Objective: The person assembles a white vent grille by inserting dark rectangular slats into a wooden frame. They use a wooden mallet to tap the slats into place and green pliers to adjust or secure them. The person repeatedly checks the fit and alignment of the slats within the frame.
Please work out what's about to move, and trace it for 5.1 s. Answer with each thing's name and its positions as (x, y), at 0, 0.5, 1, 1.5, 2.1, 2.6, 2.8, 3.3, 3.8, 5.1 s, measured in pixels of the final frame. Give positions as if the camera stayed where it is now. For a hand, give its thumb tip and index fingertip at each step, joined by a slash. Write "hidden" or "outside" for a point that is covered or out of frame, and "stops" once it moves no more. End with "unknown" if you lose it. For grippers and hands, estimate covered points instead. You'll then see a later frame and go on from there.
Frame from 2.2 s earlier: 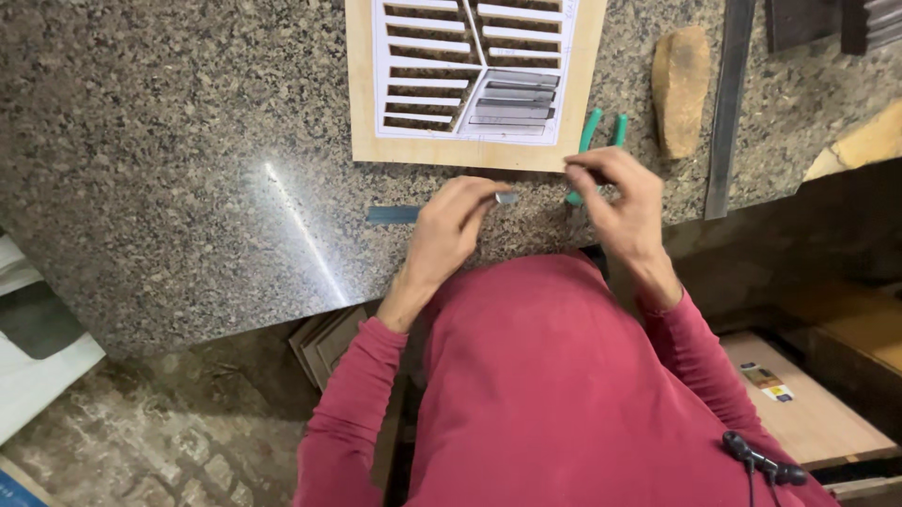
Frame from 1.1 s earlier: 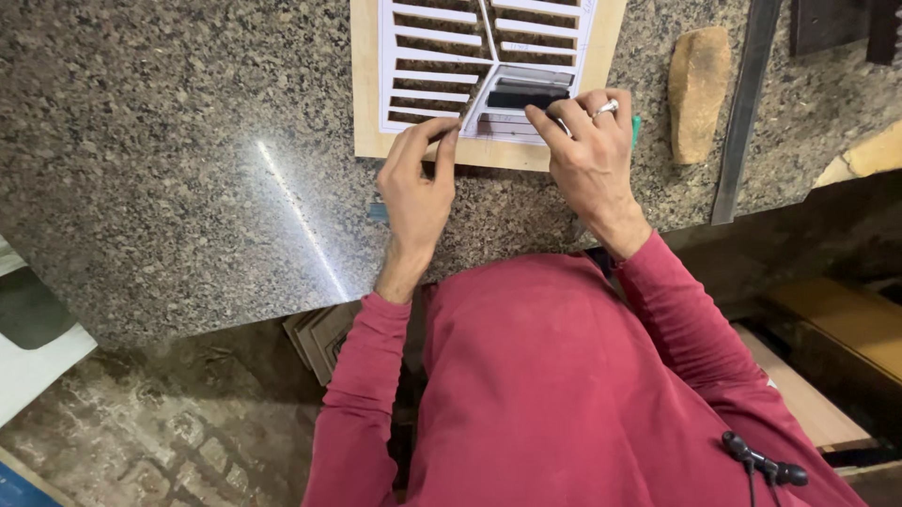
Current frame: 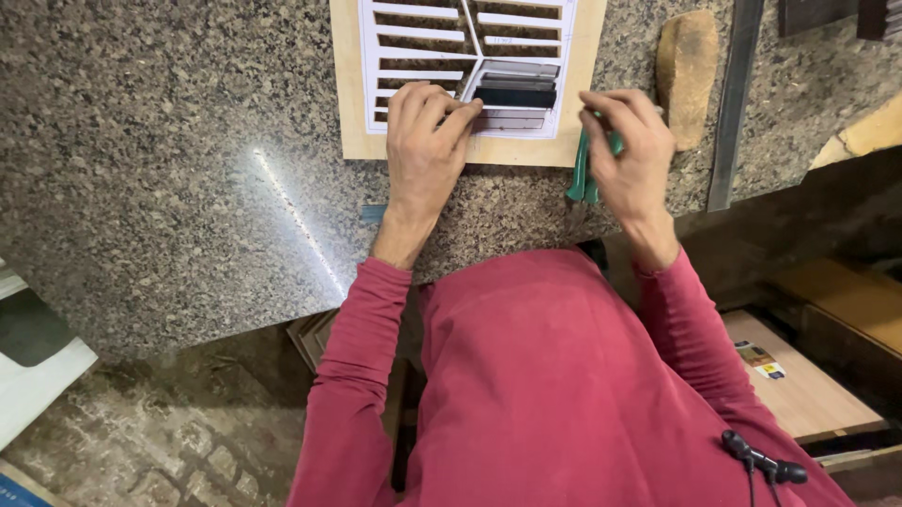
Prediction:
green-handled pliers: (586, 176) (586, 176) (586, 176) (586, 176) (586, 176) (586, 176) (586, 176) (586, 176) (586, 176) (636, 10)
wooden block mallet: (686, 77) (686, 77) (683, 76) (571, 147) (524, 137) (526, 147) (528, 143) (665, 115) (690, 81) (690, 81)
long dark blue metal strip: (375, 213) (375, 213) (375, 213) (375, 213) (375, 213) (375, 213) (375, 213) (396, 215) hidden (382, 207)
short dark metal slat: (514, 97) (550, 88) (624, 34) stops
left hand: (469, 118)/(473, 104) (472, 120)/(473, 104) (473, 119)/(473, 108) (467, 121)/(473, 108) (437, 131)/(429, 93) (406, 147)/(397, 117) (393, 145)/(387, 119) (410, 212)/(401, 185) (452, 169)/(440, 137) (526, 122)/(506, 56)
right hand: (584, 115)/(584, 95) (584, 77)/(585, 69) (662, 107)/(718, 63) (575, 190)/(608, 135) (533, 191)/(545, 139) (518, 192)/(527, 158) (531, 189)/(537, 142) (656, 154)/(695, 120) (610, 164)/(645, 121) (669, 93)/(704, 47)

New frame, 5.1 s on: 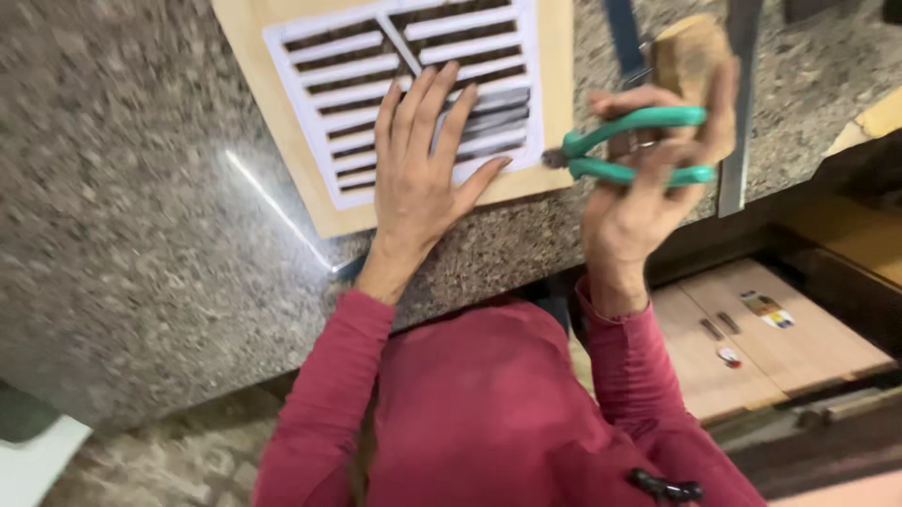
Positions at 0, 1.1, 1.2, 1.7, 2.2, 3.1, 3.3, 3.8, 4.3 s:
wooden frame with white slotted grille: (406, 87) (413, 95) (413, 95) (413, 95) (413, 95) (413, 95) (413, 95) (414, 92) (416, 107)
green-handled pliers: (620, 149) (600, 158) (609, 161) (593, 157) (581, 154) (560, 144) (552, 146) (541, 98) (536, 110)
left hand: (505, 158)/(470, 91) (517, 169)/(473, 99) (518, 171)/(473, 99) (516, 168)/(473, 101) (513, 168)/(472, 102) (509, 167)/(472, 100) (513, 164)/(472, 100) (511, 162)/(469, 96) (508, 164)/(465, 110)
right hand: (676, 148)/(722, 79) (665, 162)/(712, 103) (684, 165)/(724, 118) (655, 170)/(713, 136) (638, 167)/(699, 128) (650, 145)/(639, 123) (647, 99)/(610, 114) outside/(570, 48) outside/(555, 48)

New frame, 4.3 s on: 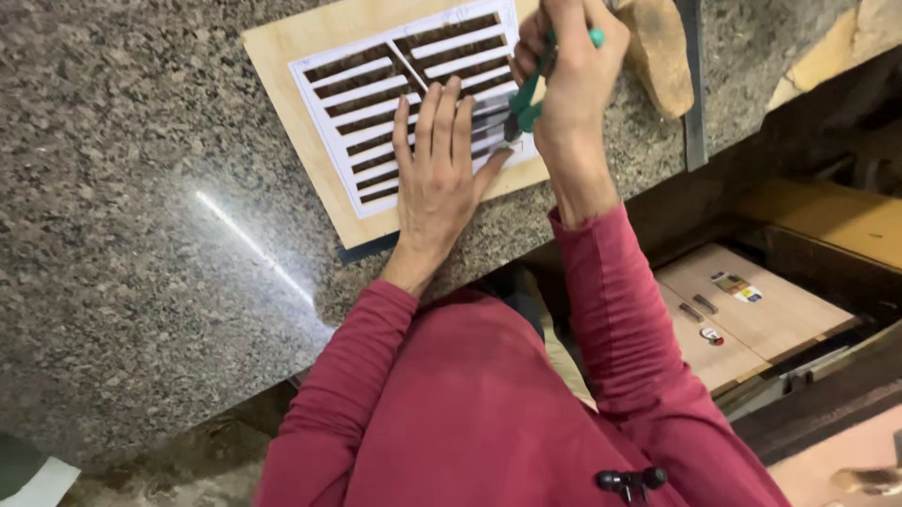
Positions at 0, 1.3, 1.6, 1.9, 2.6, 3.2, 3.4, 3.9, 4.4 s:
wooden frame with white slotted grille: (420, 108) (417, 103) (432, 108) (457, 102) (459, 104) (458, 112) (454, 105) stops
green-handled pliers: (538, 90) (604, 113) (612, 126) (643, 134) (585, 118) (566, 147) (577, 127) (570, 136) (710, 66)
short dark metal slat: hidden (504, 136) (504, 136) (504, 136) (504, 136) (506, 148) (507, 141) (512, 128) (568, 100)
left hand: (506, 154)/(467, 105) (478, 147)/(455, 104) (443, 145)/(432, 114) (453, 145)/(444, 119) (453, 138)/(441, 116) (454, 141)/(439, 121) (452, 138)/(437, 119) stops
right hand: outside/(549, 39) (689, 78)/(679, 29) (697, 95)/(694, 37) (670, 102)/(721, 59) (677, 90)/(694, 29) (647, 87)/(599, 98) (678, 83)/(626, 52) (623, 94)/(592, 109) (899, 23)/(816, 1)

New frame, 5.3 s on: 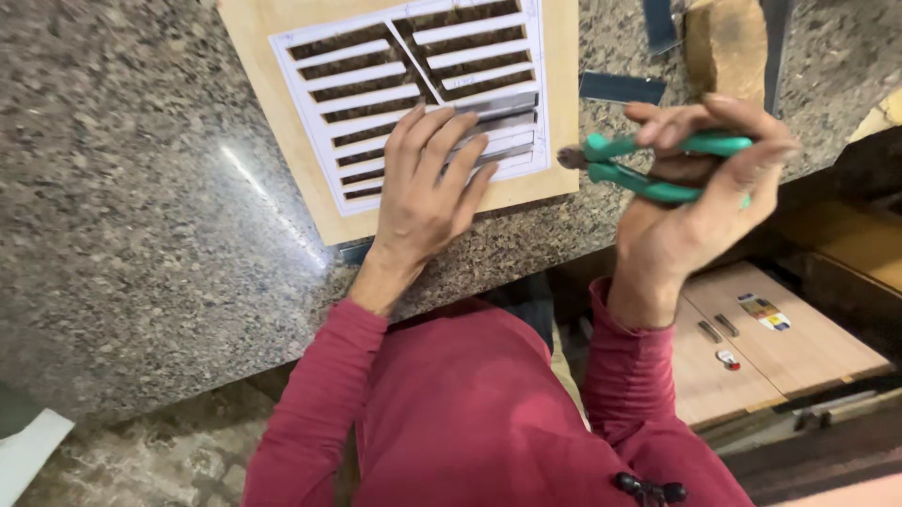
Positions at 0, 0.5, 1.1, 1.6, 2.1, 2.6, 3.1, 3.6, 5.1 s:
green-handled pliers: (645, 165) (617, 167) (600, 145) (631, 141) (602, 152) (590, 148) (565, 143) (535, 96) (592, 162)
left hand: (489, 167)/(474, 142) (512, 165)/(493, 134) (515, 166)/(493, 140) (517, 167)/(493, 140) (517, 167)/(494, 137) (515, 164)/(493, 136) (515, 163)/(491, 140) (515, 164)/(487, 151) (506, 166)/(489, 144)
right hand: (771, 164)/(700, 115) (678, 156)/(713, 98) (723, 125)/(802, 51) (689, 122)/(756, 69) (665, 148)/(726, 92) (652, 144)/(692, 94) (694, 134)/(634, 116) outside/(561, 23) (678, 170)/(670, 102)

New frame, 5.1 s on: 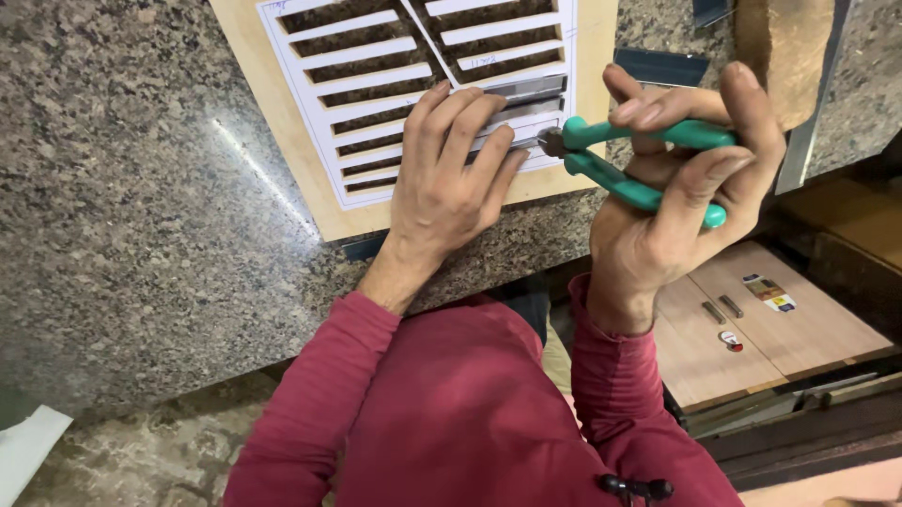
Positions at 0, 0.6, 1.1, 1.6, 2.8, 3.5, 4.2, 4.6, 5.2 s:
green-handled pliers: (630, 158) (611, 199) (637, 163) (631, 158) (608, 195) (693, 178) (618, 219) stops
short dark metal slat: (660, 68) (660, 68) (660, 68) (660, 68) (660, 68) (660, 68) (660, 68) (648, 75) (611, 166)
left hand: (523, 153)/(505, 129) (526, 150)/(513, 129) (519, 145)/(511, 126) (500, 149)/(527, 119) (500, 153)/(529, 125) (515, 153)/(513, 129) (500, 160)/(526, 138) (458, 183)/(459, 157) (529, 222)/(523, 189)
right hand: (736, 171)/(730, 87) (707, 223)/(674, 173) (753, 178)/(804, 87) (734, 168)/(756, 76) (726, 228)/(655, 187) (808, 145)/(815, 114) (731, 142)/(765, 118) (677, 118)/(698, 76) (657, 196)/(656, 182)

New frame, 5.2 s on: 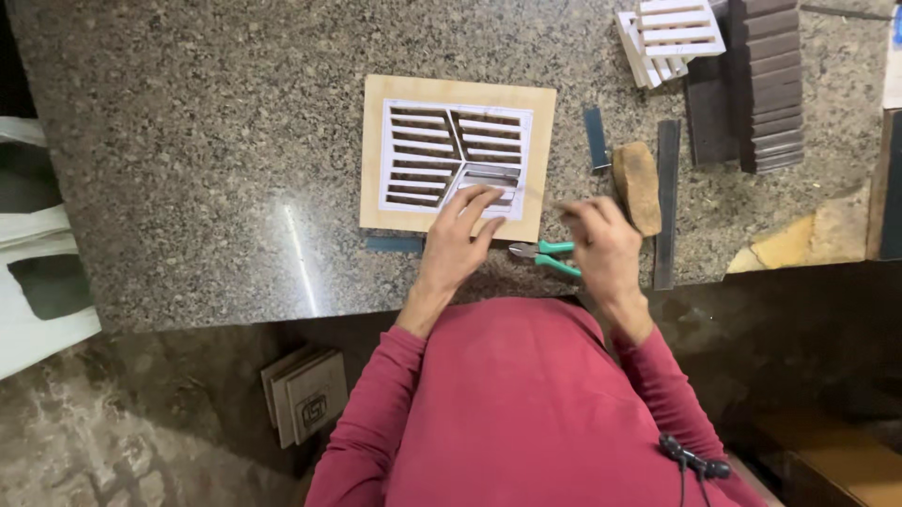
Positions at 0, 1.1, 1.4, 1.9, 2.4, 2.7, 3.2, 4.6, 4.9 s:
wooden frame with white slotted grille: (455, 158) (455, 158) (455, 158) (446, 151) (446, 147) (449, 150) (453, 136) stops
wooden block mallet: (637, 186) (636, 172) (592, 178) (515, 192) (458, 193) (484, 194) (563, 166) (632, 163) (616, 169)
long dark blue metal strip: (397, 244) (397, 244) (397, 244) (397, 244) (397, 244) (397, 244) (397, 244) (392, 228) (382, 229)
short dark metal slat: (543, 199) (482, 175) stops
left hand: (494, 220)/(493, 195) (452, 181)/(455, 172) (451, 180)/(458, 170) (453, 184)/(455, 172) (405, 188)/(404, 171) (411, 190)/(408, 172) (428, 182)/(430, 165) (382, 237)/(370, 218) (365, 241)/(356, 224)
right hand: (566, 216)/(564, 205) (632, 199)/(646, 186) (590, 211)/(619, 177) (520, 237)/(529, 201) (490, 234)/(472, 194) (507, 238)/(495, 199) (560, 223)/(571, 190) (583, 194)/(593, 171) (564, 201)/(569, 179)

